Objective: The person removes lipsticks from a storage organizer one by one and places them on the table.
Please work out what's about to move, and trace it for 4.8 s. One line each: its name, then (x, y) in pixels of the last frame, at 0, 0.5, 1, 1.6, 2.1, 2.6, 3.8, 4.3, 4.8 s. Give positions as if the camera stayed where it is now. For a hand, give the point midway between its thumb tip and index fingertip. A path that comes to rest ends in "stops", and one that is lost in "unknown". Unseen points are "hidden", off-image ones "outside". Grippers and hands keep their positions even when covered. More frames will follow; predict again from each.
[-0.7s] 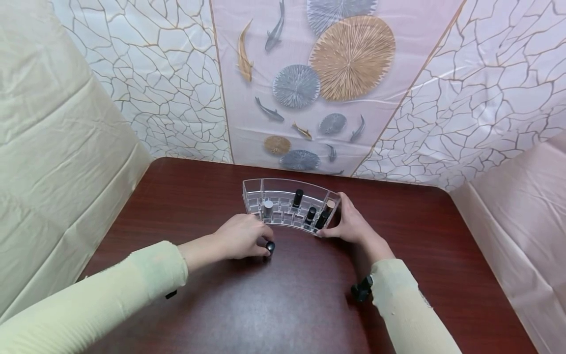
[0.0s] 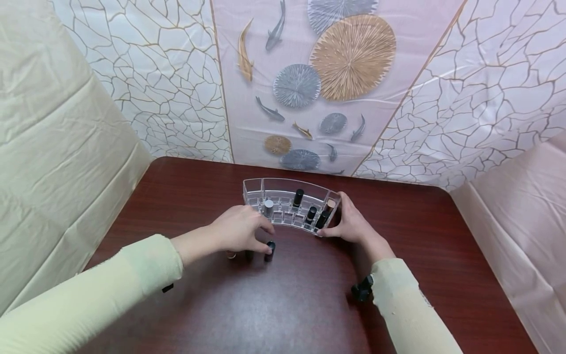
silver-capped lipstick: (268, 208) (268, 208) (268, 208) (268, 208) (269, 208) (269, 208) (271, 206) (279, 213) (287, 227)
left hand: (279, 242) (275, 221) (276, 206) (276, 203) (277, 205) (276, 207) (279, 205) (287, 210) (295, 225)

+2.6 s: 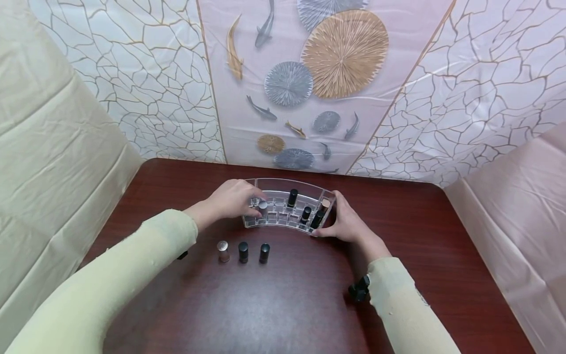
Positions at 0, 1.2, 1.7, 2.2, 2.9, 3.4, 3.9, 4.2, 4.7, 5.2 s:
silver-capped lipstick: (263, 209) (265, 207) (272, 214) (281, 228) (285, 246) (285, 252) stops
left hand: (270, 208) (273, 205) (280, 211) (289, 227) (293, 245) (291, 251) (289, 253) (291, 249) (282, 213) (261, 188)

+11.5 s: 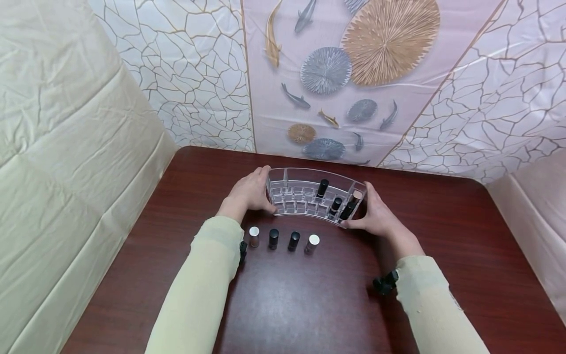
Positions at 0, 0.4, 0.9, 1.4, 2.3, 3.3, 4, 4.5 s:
black lipstick with gold band: (323, 189) (323, 189) (323, 189) (323, 189) (323, 189) (321, 189) (326, 187) (331, 201)
right hand: (357, 201) (360, 200) (367, 192) (345, 176) (328, 181) (325, 183) (330, 180) (335, 194)

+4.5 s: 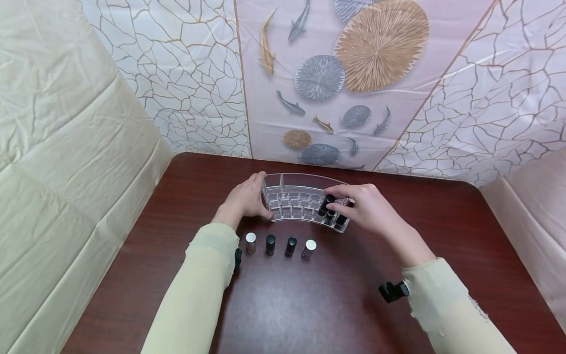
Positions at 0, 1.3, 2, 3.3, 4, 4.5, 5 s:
black lipstick with gold band: (326, 206) (336, 241) (328, 250) stops
right hand: (331, 199) (340, 234) (332, 243) stops

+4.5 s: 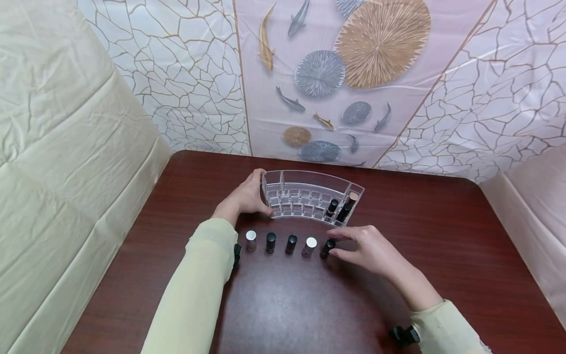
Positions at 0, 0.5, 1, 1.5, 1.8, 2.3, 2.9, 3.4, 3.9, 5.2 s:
black lipstick with silver band: (332, 207) (332, 207) (332, 207) (332, 207) (332, 207) (332, 207) (332, 208) (332, 208) (334, 205) (348, 210)
right hand: (332, 241) (333, 242) (336, 233) (342, 203) (339, 195) (334, 198) (335, 201) (335, 202) (337, 198) (356, 202)

